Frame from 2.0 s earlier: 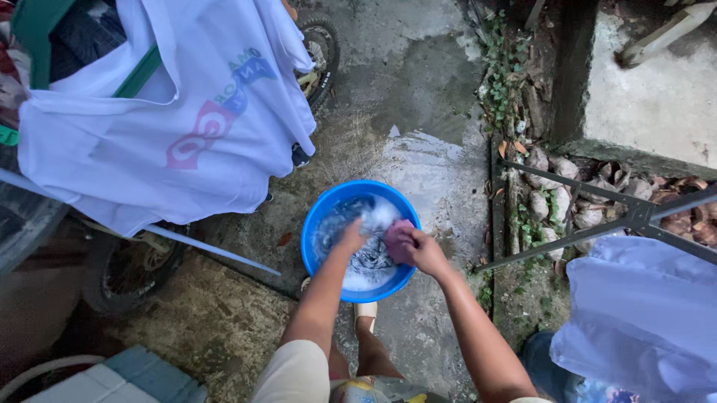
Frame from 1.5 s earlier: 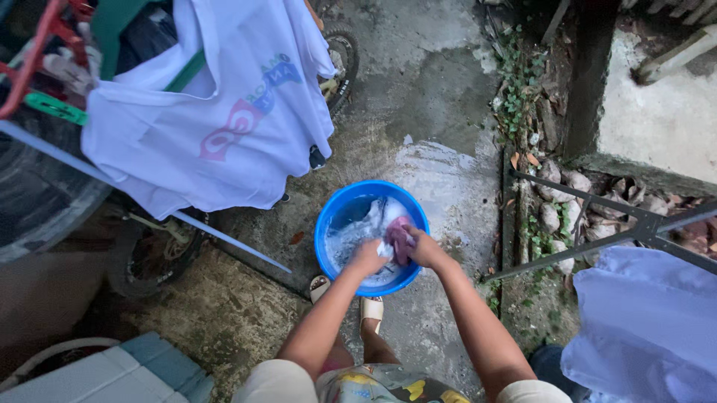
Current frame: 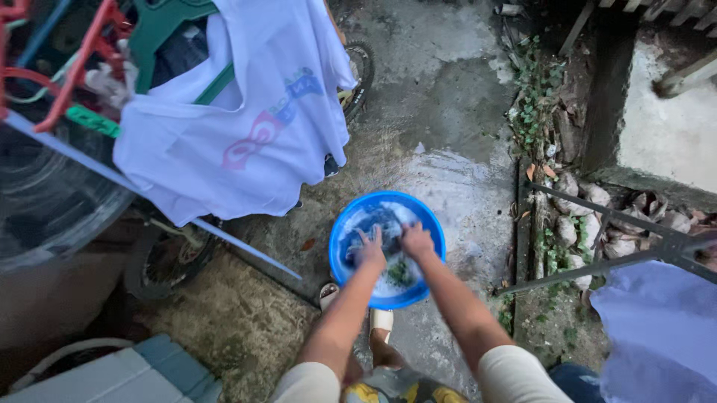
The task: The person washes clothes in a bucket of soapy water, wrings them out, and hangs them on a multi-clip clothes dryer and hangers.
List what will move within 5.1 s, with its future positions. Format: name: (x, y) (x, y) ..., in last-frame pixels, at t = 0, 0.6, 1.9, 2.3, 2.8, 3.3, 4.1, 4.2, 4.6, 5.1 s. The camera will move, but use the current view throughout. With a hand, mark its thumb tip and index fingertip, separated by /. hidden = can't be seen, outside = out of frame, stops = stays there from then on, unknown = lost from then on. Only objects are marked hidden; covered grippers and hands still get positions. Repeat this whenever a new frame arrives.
gray patterned pants: (379, 232) (392, 239) (385, 230) (392, 250) (362, 235) (372, 222) (385, 239) (384, 233) (390, 245) (368, 226)
left hand: (378, 249)/(376, 231) (383, 237)/(381, 235) (378, 255)/(378, 226) (391, 257)/(381, 253) (355, 213)/(374, 219) (362, 208)/(383, 209) (380, 256)/(382, 233) (382, 260)/(382, 239) (381, 247)/(377, 239) (344, 212)/(359, 204)
right hand: (396, 236)/(402, 224) (397, 242)/(402, 236) (393, 223)/(394, 220) (390, 254)/(393, 247) (368, 246)/(373, 236) (354, 244)/(358, 228) (378, 247)/(391, 230) (379, 253)/(391, 238) (390, 248)/(398, 239) (372, 246)/(380, 230)

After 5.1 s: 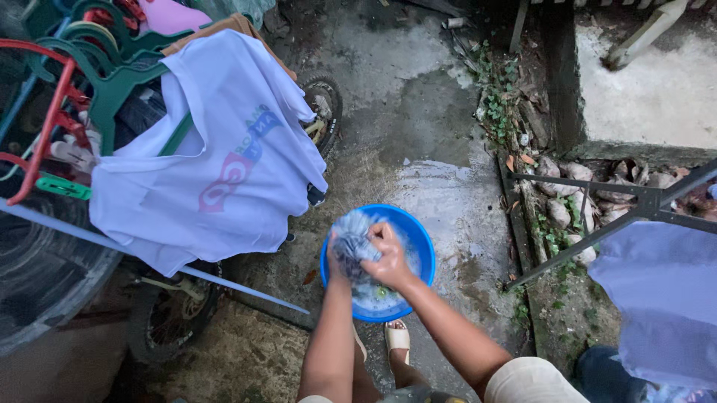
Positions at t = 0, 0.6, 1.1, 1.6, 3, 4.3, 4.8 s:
gray patterned pants: (355, 241) (378, 243) (375, 251) (376, 248) (350, 212) (315, 240) (208, 292)
left hand: (331, 232)/(345, 222) (369, 242)/(366, 242) (381, 276)/(368, 253) (386, 264)/(356, 239) (322, 188)/(339, 190) (242, 209)/(277, 208) (193, 275)/(203, 259)
right hand: (359, 260)/(364, 242) (387, 215)/(393, 214) (374, 252)/(372, 246) (373, 246)/(374, 242) (355, 193)/(351, 189) (295, 196)/(288, 183) (195, 337)/(169, 250)

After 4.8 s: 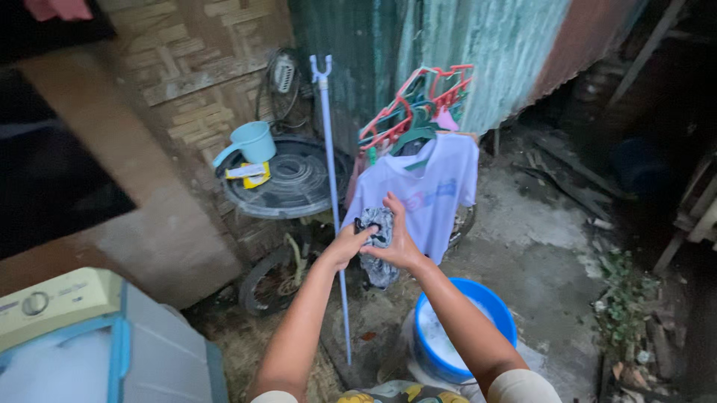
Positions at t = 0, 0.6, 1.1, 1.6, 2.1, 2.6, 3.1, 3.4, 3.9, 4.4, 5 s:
gray patterned pants: (378, 238) (324, 262) (297, 253) (282, 252) (275, 279) (266, 248) (268, 259) (270, 267) (326, 241) (334, 220) (347, 197)
left hand: (371, 228)/(376, 226) (305, 234)/(314, 232) (288, 204)/(298, 206) (243, 180)/(247, 180) (233, 191)/(241, 180) (194, 194)/(184, 186) (189, 189)/(204, 191) (192, 183)/(217, 179) (314, 185)/(320, 173) (334, 135)/(342, 131) (319, 143)/(331, 140)
right hand: (366, 249)/(392, 199) (338, 245)/(335, 235) (332, 194)/(331, 196) (305, 237)/(299, 235) (294, 237)/(299, 234) (328, 184)/(338, 176) (334, 215)/(304, 182) (343, 206)/(324, 185) (381, 206)/(368, 198) (446, 118)/(442, 117) (440, 64)/(446, 74)

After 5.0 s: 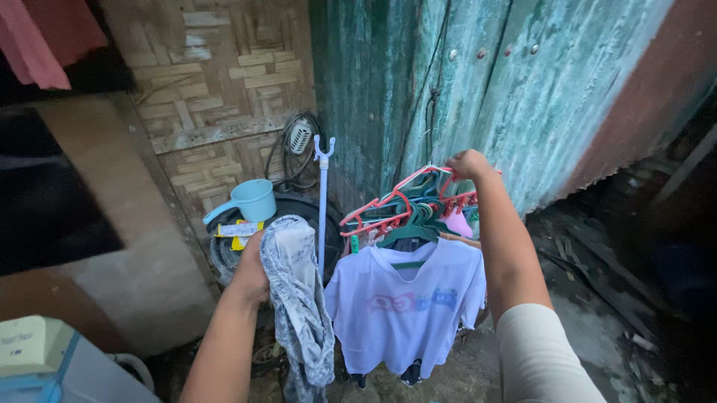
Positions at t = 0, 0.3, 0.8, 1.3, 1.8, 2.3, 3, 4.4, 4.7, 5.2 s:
gray patterned pants: (299, 300) (309, 298) (315, 299) (315, 300) (314, 304) (321, 297) (295, 321) (186, 361) (181, 364) (169, 392)
pale yellow plastic hanger: hidden hidden hidden (432, 183) (461, 161) (521, 143) (403, 228) (204, 284) (203, 289) (167, 306)
left hand: (280, 235)/(295, 232) (294, 240)/(308, 235) (308, 240)/(318, 232) (312, 242)/(322, 236) (315, 243)/(323, 233) (317, 235)/(325, 221) (303, 242)/(314, 221) (143, 300)/(154, 297) (156, 303)/(162, 299) (142, 312)/(155, 302)
right hand: (447, 154)/(454, 164) (445, 193)/(445, 192) (427, 202)/(425, 208) (440, 195)/(437, 191) (465, 165)/(470, 159) (536, 143)/(541, 138) (422, 216)/(421, 207) (286, 270)/(288, 267) (249, 266)/(263, 260) (218, 323)/(198, 312)

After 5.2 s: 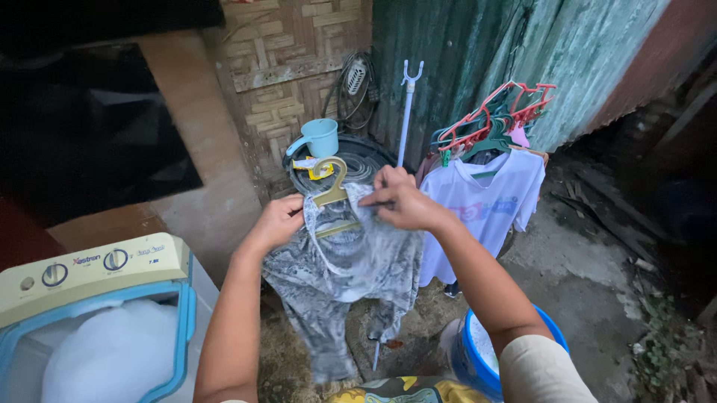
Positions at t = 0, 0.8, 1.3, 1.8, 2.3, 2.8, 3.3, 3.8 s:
gray patterned pants: (350, 266) (360, 249) (379, 220) (410, 209) (462, 212) (474, 208) (473, 198) (469, 201)
pale yellow plastic hanger: (335, 205) (373, 184) (411, 150) (449, 142) (496, 151) (486, 162) (477, 150) (467, 158)
left hand: (312, 212)/(317, 206) (290, 164)/(298, 166) (329, 187)/(335, 184) (361, 160)/(359, 155) (425, 181)/(425, 175) (440, 190)/(434, 173) (434, 191)/(427, 176) (432, 196)/(423, 184)
right hand: (383, 213)/(366, 206) (400, 181)/(394, 166) (420, 152)/(419, 139) (456, 147)/(457, 133) (506, 155)/(507, 144) (501, 164)/(502, 156) (490, 149)/(492, 143) (480, 159)/(483, 153)

